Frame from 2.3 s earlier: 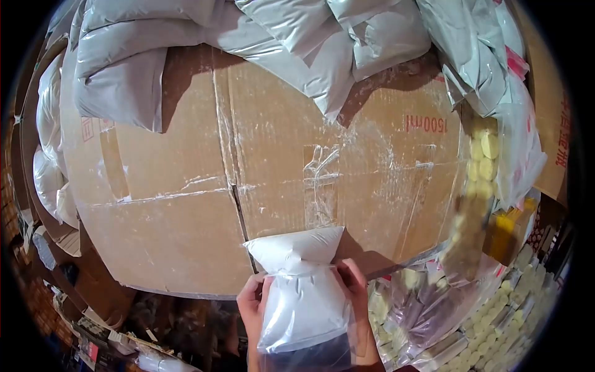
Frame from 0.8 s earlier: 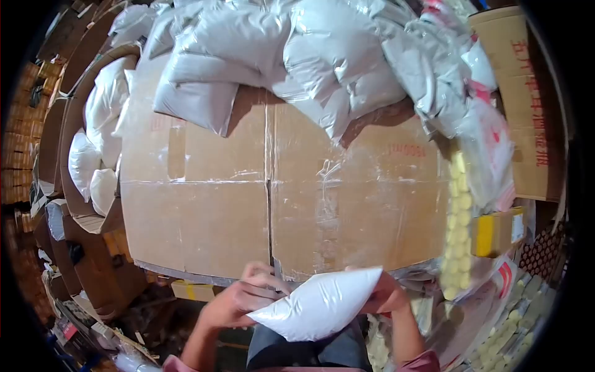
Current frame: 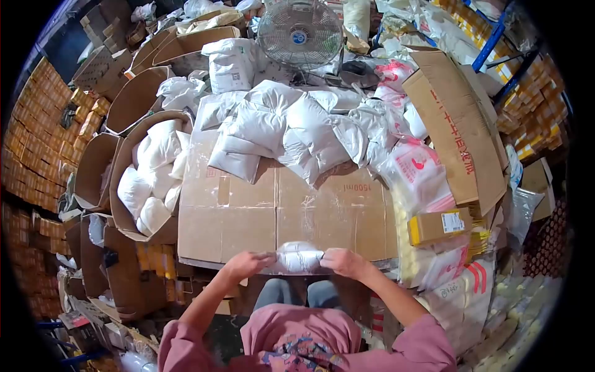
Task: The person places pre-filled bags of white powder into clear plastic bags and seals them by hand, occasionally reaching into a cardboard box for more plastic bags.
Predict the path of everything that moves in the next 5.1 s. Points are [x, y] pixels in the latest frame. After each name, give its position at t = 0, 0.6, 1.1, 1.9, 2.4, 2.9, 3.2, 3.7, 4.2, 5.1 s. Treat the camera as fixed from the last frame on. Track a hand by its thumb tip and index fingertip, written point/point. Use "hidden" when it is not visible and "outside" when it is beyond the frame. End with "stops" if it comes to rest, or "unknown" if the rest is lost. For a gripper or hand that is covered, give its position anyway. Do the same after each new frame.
bag of white powder: [300, 258] [291, 257] [288, 251] [286, 257] [292, 260] [291, 260] [283, 263] [288, 252] [287, 255] [292, 246]
clear plastic zip bag with label: [300, 259] [291, 257] [288, 252] [286, 258] [292, 261] [291, 261] [283, 264] [288, 253] [287, 256] [292, 243]
left hand: [264, 265]/[273, 260] [264, 259]/[271, 257] [276, 257]/[276, 256] [273, 256]/[271, 254] [271, 258]/[272, 256] [274, 263]/[276, 262] [262, 263]/[263, 264] [266, 256]/[265, 255] [267, 259]/[265, 255] [261, 236]/[261, 238]
right hand: [327, 263]/[325, 262] [315, 256]/[311, 255] [302, 257]/[303, 257] [302, 257]/[301, 248] [312, 256]/[314, 253] [312, 257]/[313, 255] [302, 261]/[300, 259] [311, 253]/[313, 248] [310, 257]/[316, 252] [318, 229]/[320, 230]

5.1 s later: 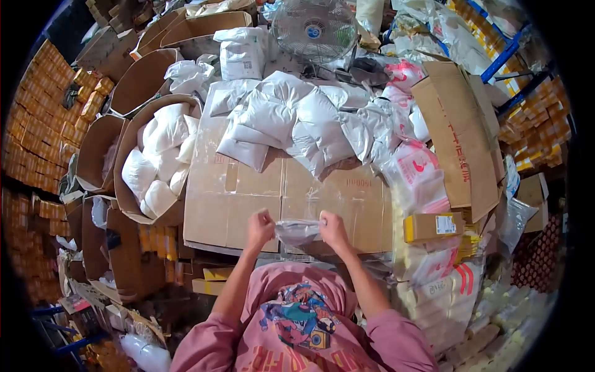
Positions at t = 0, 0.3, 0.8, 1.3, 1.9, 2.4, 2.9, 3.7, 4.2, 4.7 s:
bag of white powder: [298, 236] [308, 194] [305, 219] [303, 223] [303, 225] [307, 224] [305, 217] [293, 264] [64, 156] hidden
clear plastic zip bag with label: [298, 233] [308, 194] [305, 222] [303, 225] [302, 227] [307, 226] [305, 219] [293, 264] [63, 158] hidden
left hand: [270, 226]/[270, 227] [284, 196]/[281, 198] [281, 243]/[281, 240] [303, 258]/[303, 257] [317, 251]/[318, 250] [293, 244]/[295, 247] [285, 227]/[285, 225] [270, 262]/[279, 248] [98, 226]/[97, 220] [220, 290]/[222, 291]
right hand: [323, 222]/[325, 223] [335, 202]/[336, 201] [318, 250]/[321, 250] [319, 249]/[318, 250] [320, 251]/[321, 253] [323, 252]/[324, 254] [318, 232]/[327, 224] [291, 266]/[297, 247] [122, 180]/[125, 165] [388, 324]/[388, 325]

